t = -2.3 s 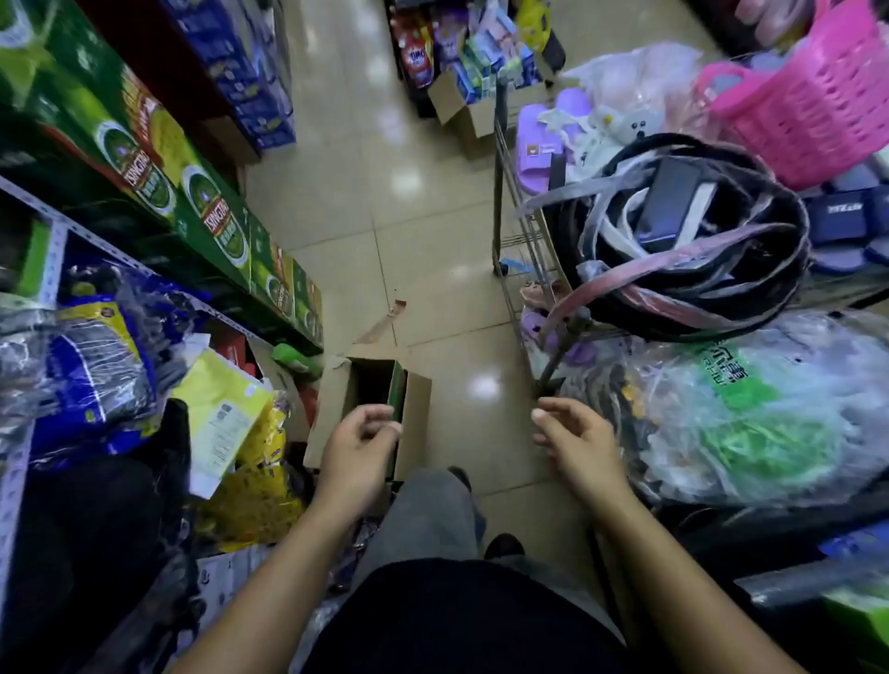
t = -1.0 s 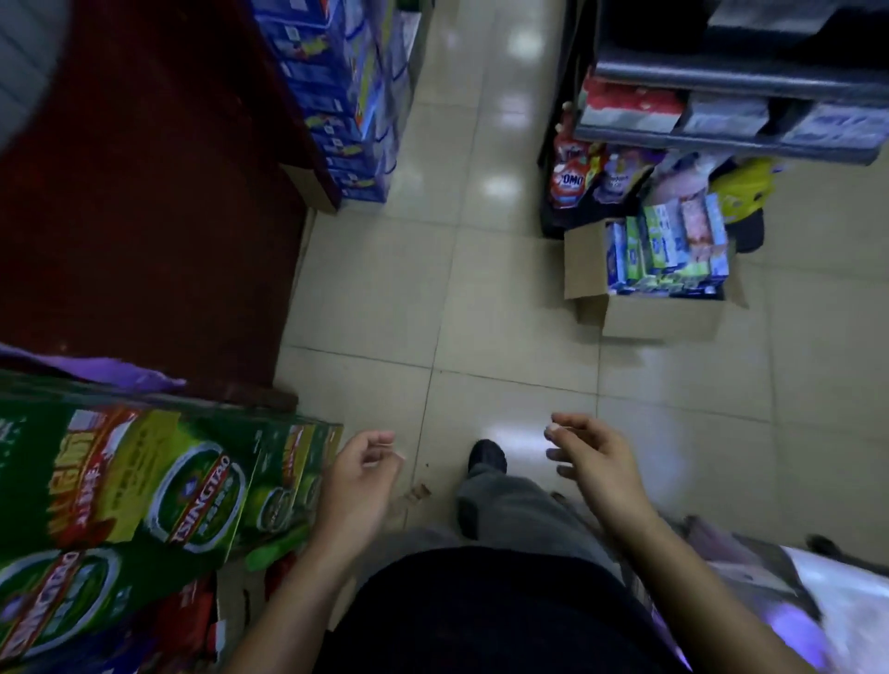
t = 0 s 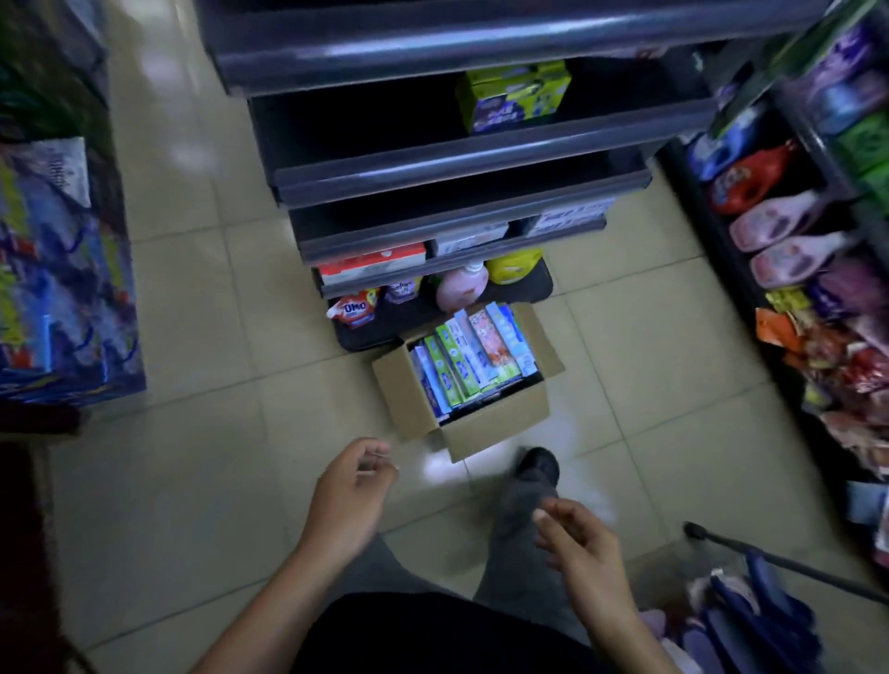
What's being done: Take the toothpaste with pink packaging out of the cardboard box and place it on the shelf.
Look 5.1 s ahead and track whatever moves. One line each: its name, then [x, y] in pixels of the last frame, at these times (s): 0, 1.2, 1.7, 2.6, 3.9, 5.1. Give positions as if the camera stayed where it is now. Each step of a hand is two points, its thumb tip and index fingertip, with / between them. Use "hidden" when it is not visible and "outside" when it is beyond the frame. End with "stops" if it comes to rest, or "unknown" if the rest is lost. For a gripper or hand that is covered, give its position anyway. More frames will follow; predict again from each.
blue and pink cartoon toothpaste box: [510, 338] [503, 329] [548, 316] [575, 292] [662, 54] [634, 70]
blue and yellow cartoon toothpaste box: [472, 346] [472, 346] [471, 331] [531, 303] [647, 117] [671, 42]
left hand: [392, 470]/[394, 457] [498, 344]/[490, 348] [507, 334]/[505, 303] [529, 296]/[521, 293] [671, 94]/[639, 74] [690, 26]/[631, 29]
right hand: [535, 524]/[537, 514] [507, 352]/[513, 345] [560, 331]/[555, 331] [593, 299]/[595, 290] [688, 55]/[699, 41] [703, 62]/[697, 52]

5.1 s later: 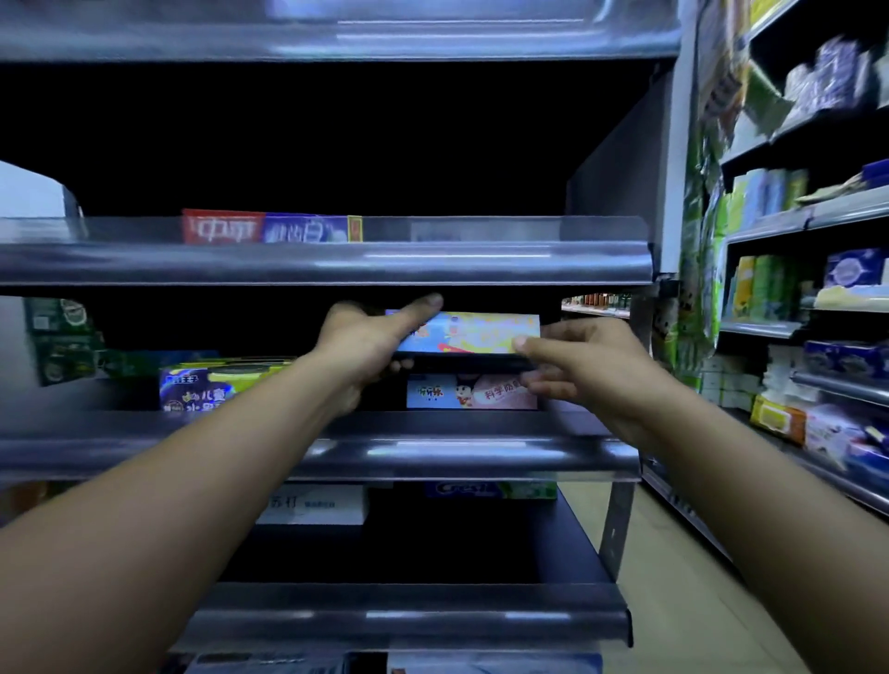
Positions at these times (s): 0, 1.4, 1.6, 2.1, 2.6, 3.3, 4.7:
blue and yellow cartoon toothpaste box: [465, 333] [480, 355] stops
pink penguin toothpaste box: outside outside outside outside outside outside [478, 372]
pink penguin toothpaste box: outside outside outside outside outside outside [406, 441]
left hand: [442, 291]/[406, 324] [352, 470]/[337, 436] outside outside outside outside [407, 362]/[400, 378]
right hand: [517, 345]/[525, 349] [510, 431]/[515, 415] outside outside outside outside [540, 358]/[549, 362]

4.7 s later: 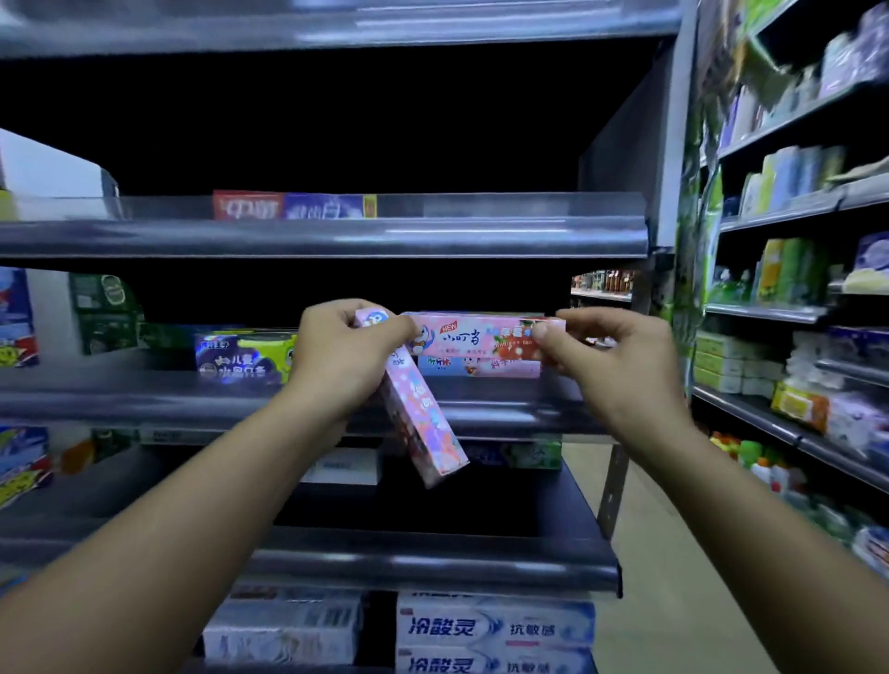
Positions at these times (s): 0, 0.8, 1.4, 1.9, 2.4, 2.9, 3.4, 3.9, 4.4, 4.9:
pink penguin toothpaste box: [479, 338] [473, 366] stops
pink penguin toothpaste box: [413, 399] [433, 396] [467, 347] [482, 331] stops
left hand: [414, 328]/[408, 342] [432, 348]/[421, 360] [417, 276]/[410, 316] [435, 333]/[420, 320] [435, 344]/[414, 349] [392, 343]/[395, 331] outside outside outside outside
right hand: [537, 325]/[546, 330] [525, 351]/[529, 348] [499, 362]/[533, 353] [523, 325]/[543, 326] [524, 343]/[549, 352] [538, 322]/[549, 322] outside outside outside outside

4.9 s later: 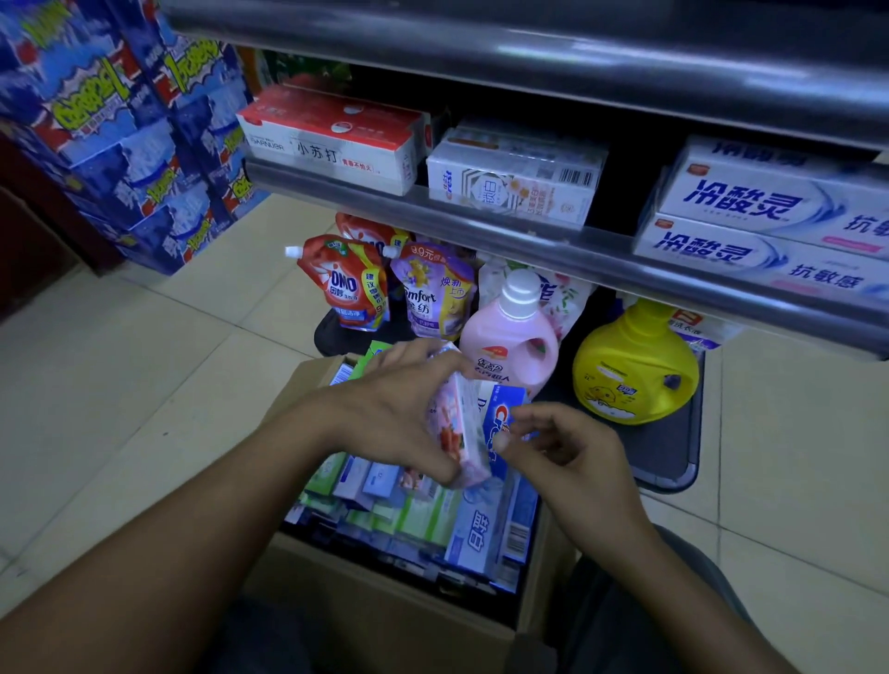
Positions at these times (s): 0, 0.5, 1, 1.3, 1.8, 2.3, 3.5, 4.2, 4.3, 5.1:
pink penguin toothpaste box: [461, 428] [474, 359] [390, 300] [381, 301] [381, 295] [437, 142] outside outside outside outside
pink penguin toothpaste box: [414, 481] [414, 481] [414, 481] [414, 481] [444, 430] [798, 150] hidden hidden hidden outside
left hand: [460, 484]/[480, 376] [434, 370]/[416, 282] [340, 307]/[340, 288] [334, 307]/[335, 290] [331, 298]/[332, 282] [367, 122]/[361, 117] unknown
right hand: [494, 436]/[507, 417] [516, 362]/[507, 373] [460, 392]/[473, 376] [436, 457]/[432, 363] [474, 419]/[458, 385] [828, 215]/[782, 176] unknown

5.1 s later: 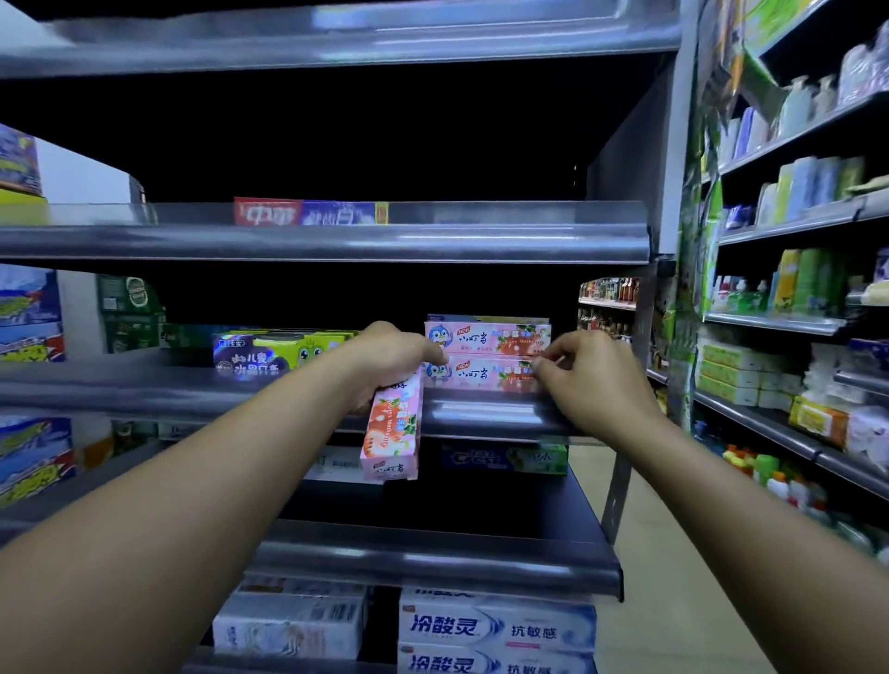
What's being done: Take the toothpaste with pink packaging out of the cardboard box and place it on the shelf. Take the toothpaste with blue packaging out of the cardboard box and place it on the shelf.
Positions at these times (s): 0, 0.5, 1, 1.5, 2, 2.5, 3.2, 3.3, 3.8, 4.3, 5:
pink penguin toothpaste box: [393, 424] [439, 392] [487, 330] [489, 341] stops
left hand: [447, 361]/[426, 366] [410, 284]/[416, 324] [428, 336]/[439, 310] [441, 349]/[422, 352] [423, 336]/[409, 315] outside outside outside outside outside outside
right hand: [534, 355]/[541, 371] [432, 451]/[464, 428] [533, 344]/[571, 316] [533, 354]/[555, 334] [545, 338]/[564, 329] [388, 668]/[392, 656] outside outside outside outside outside

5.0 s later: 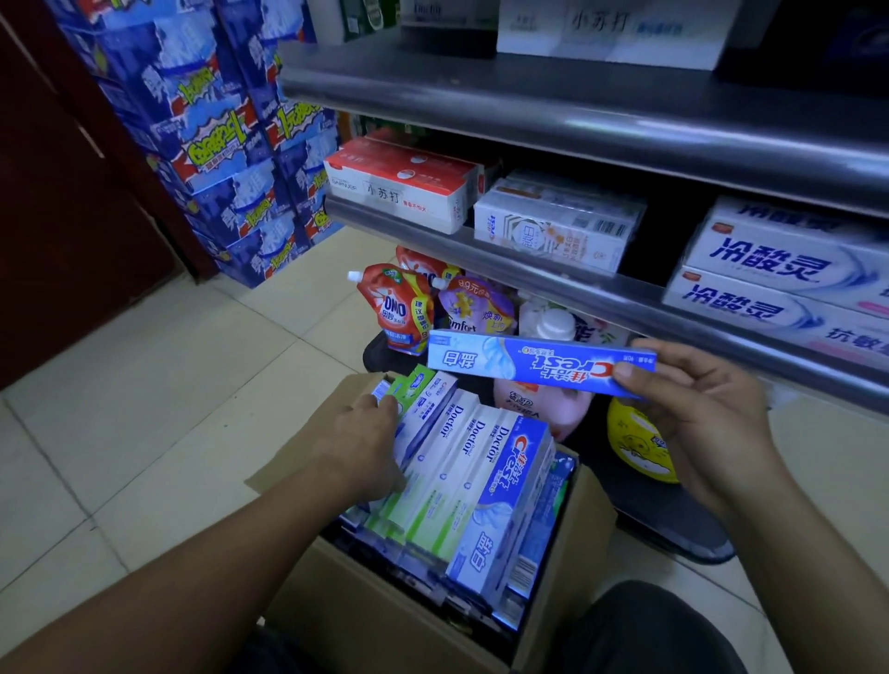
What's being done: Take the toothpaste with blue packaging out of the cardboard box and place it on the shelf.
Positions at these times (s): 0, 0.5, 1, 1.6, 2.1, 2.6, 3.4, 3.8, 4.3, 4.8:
blue Crest toothpaste box: [542, 364] [601, 334] outside hidden outside outside hidden hidden hidden hidden
dark blue and white toothpaste box: [418, 420] [417, 379] [480, 300] [618, 245] [649, 213] [655, 197] [746, 173] outside outside outside
left hand: [400, 477]/[387, 419] [391, 392]/[376, 364] [532, 173]/[526, 152] [826, 13]/[750, 12] [848, 45]/outside outside/[868, 11] outside outside [820, 12]/[779, 32] outside
right hand: [627, 372]/[630, 345] [702, 338]/[725, 295] outside [878, 126]/[874, 85] outside outside outside outside outside unknown

